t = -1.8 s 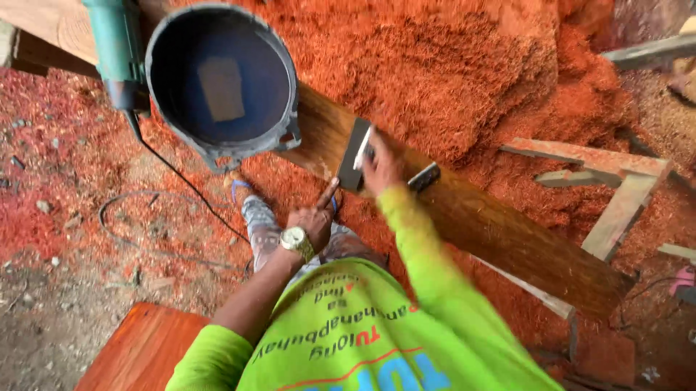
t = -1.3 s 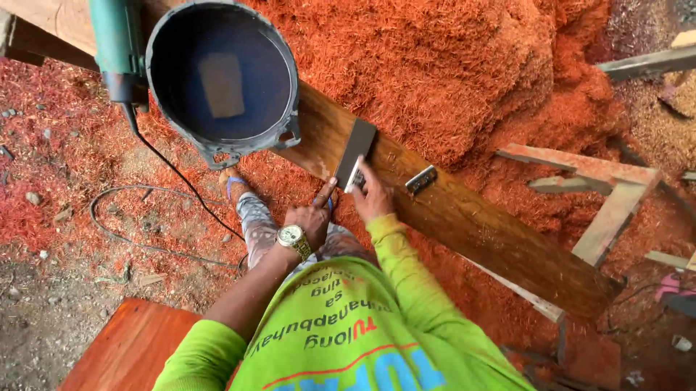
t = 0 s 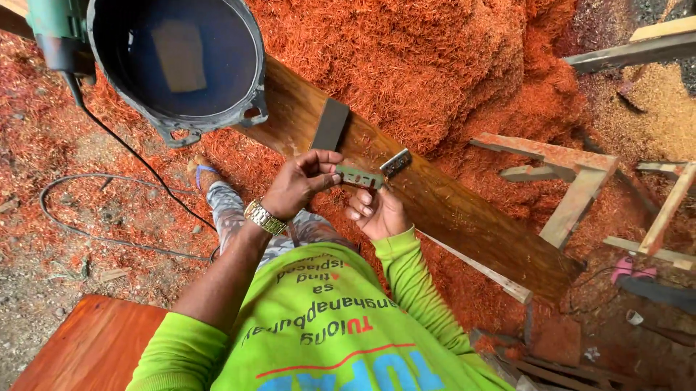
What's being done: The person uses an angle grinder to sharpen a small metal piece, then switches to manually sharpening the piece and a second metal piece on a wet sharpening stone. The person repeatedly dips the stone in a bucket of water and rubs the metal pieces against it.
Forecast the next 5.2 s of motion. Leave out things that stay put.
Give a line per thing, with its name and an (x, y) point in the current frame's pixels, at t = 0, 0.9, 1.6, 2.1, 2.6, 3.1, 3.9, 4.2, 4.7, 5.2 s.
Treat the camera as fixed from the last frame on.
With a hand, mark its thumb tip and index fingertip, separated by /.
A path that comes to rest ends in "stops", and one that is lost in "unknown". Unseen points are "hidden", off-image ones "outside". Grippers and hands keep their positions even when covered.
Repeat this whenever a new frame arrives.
small slotted metal planer blade: (359, 177) (347, 186) (340, 183) (333, 186) (334, 183) (349, 185) (333, 193) (332, 195) (328, 198) (325, 198)
left hand: (340, 179)/(340, 158) (333, 195)/(331, 191) (331, 193)/(330, 192) (326, 191)/(329, 178) (318, 184)/(325, 171) (330, 203)/(337, 186) (326, 198)/(326, 191) (315, 189)/(327, 182) (314, 194)/(329, 188) (314, 193)/(325, 189)
right hand: (382, 184)/(366, 176) (370, 180)/(357, 180) (332, 202)/(353, 164) (322, 211)/(343, 166) (326, 206)/(350, 166) (379, 183)/(337, 181) (363, 185)/(325, 192) (365, 186)/(319, 192) (359, 186)/(316, 176) (355, 189)/(314, 184)

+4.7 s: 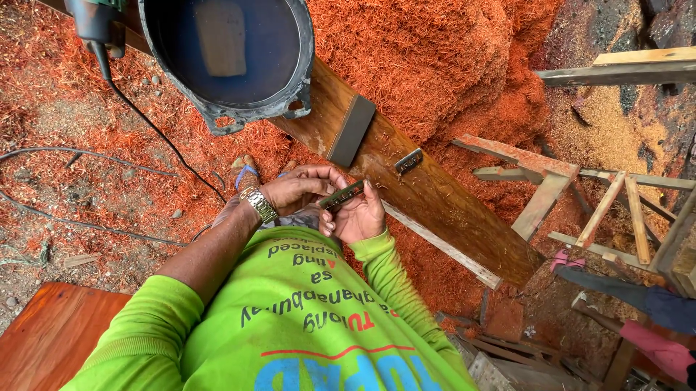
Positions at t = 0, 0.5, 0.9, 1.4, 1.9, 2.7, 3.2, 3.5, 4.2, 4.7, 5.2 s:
small slotted metal planer blade: (341, 195) (337, 196) (346, 188) (355, 135) (347, 124) (346, 122) (336, 129) (355, 112) (336, 124) (367, 107) (329, 131)
left hand: (331, 192)/(345, 186) (329, 191)/(340, 187) (332, 186)/(336, 174) (320, 202)/(325, 180) (308, 196)/(310, 186) (303, 196)/(308, 180) (305, 195)/(304, 182) (312, 191)/(315, 180) (306, 197)/(310, 185) (305, 193)/(315, 183) (307, 197)/(305, 190)
right hand: (370, 186)/(328, 173) (364, 188)/(326, 181) (376, 189)/(325, 192) (339, 142)/(368, 127) (329, 131)/(363, 117) (326, 127)/(362, 117) (323, 132)/(349, 123) (340, 114)/(366, 106) (318, 131)/(346, 119) (355, 110)/(379, 108) (315, 141)/(343, 127)

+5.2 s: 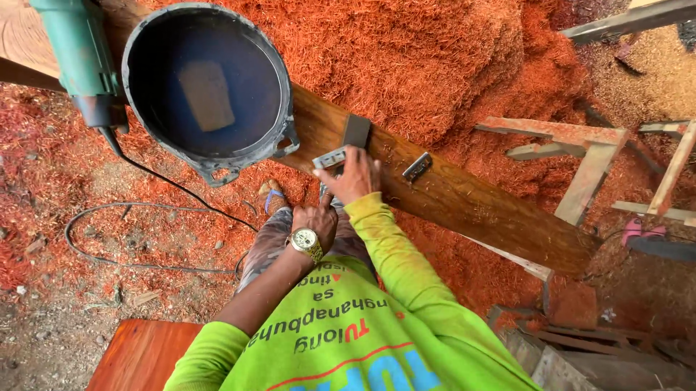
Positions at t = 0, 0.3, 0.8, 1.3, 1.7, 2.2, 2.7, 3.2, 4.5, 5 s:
small slotted metal planer blade: (331, 159) (334, 156) (372, 121) (356, 153) (377, 130) (359, 156) (344, 155) (380, 132) (346, 164) (372, 142)
left hand: (325, 223)/(323, 216) (326, 222)/(325, 214) (328, 218)/(330, 210) (329, 222)/(329, 212) (330, 219)/(332, 209) (327, 221)/(332, 209) (326, 220)/(327, 212) (331, 216)/(332, 206) (262, 87)/(261, 90) (372, 142)/(378, 136)
right hand: (319, 170)/(344, 151) (321, 166)/(345, 150) (357, 131)/(385, 121) (341, 161)/(368, 149) (362, 138)/(389, 131) (339, 165)/(369, 152) (321, 163)/(350, 148) (366, 138)/(394, 131) (326, 173)/(355, 156) (354, 143)/(391, 126)

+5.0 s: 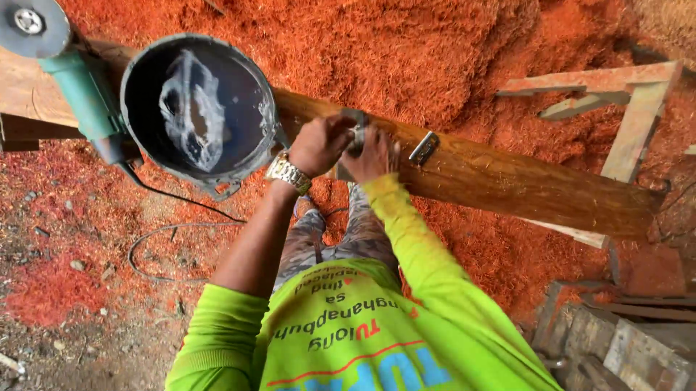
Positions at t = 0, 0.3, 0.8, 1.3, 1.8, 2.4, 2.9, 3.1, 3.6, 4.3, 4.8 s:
small slotted metal planer blade: (358, 135) (357, 123) (336, 156) (347, 132) (358, 122) (363, 127) (330, 158) (350, 130) (366, 132) (342, 142) (370, 125)
left hand: (352, 135)/(358, 128) (325, 190)/(327, 186) (338, 218)/(340, 207) (359, 210)/(364, 189) (359, 211)/(362, 183) (359, 218)/(364, 185) (363, 222)/(369, 190) (359, 215)/(364, 189) (358, 221)/(364, 186) (349, 222)/(361, 199) (352, 228)/(363, 184)
right hand: (340, 140)/(375, 115) (340, 132)/(374, 114) (324, 163)/(349, 145) (330, 144)/(359, 122) (337, 129)/(370, 109) (345, 136)/(377, 117) (319, 170)/(341, 148) (336, 139)/(363, 121) (348, 143)/(382, 123) (317, 154)/(347, 130) (355, 131)/(391, 114)

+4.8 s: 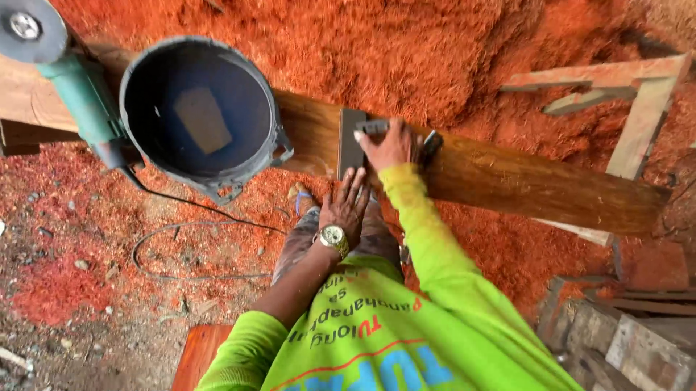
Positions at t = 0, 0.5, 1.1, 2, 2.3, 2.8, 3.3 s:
small slotted metal planer blade: (373, 126) (346, 151) (349, 150) (359, 140) (360, 140) (338, 155) (343, 143)
left hand: (356, 229)/(366, 185) (359, 216)/(362, 195) (357, 218)/(363, 204) (353, 221)/(366, 190) (353, 227)/(365, 189) (349, 221)/(365, 195) (356, 219)/(365, 196)
right hand: (358, 132)/(393, 114) (331, 164)/(363, 141) (332, 162)/(363, 143) (343, 145)/(384, 123) (343, 144)/(375, 128) (325, 164)/(352, 143) (321, 148)/(350, 127)

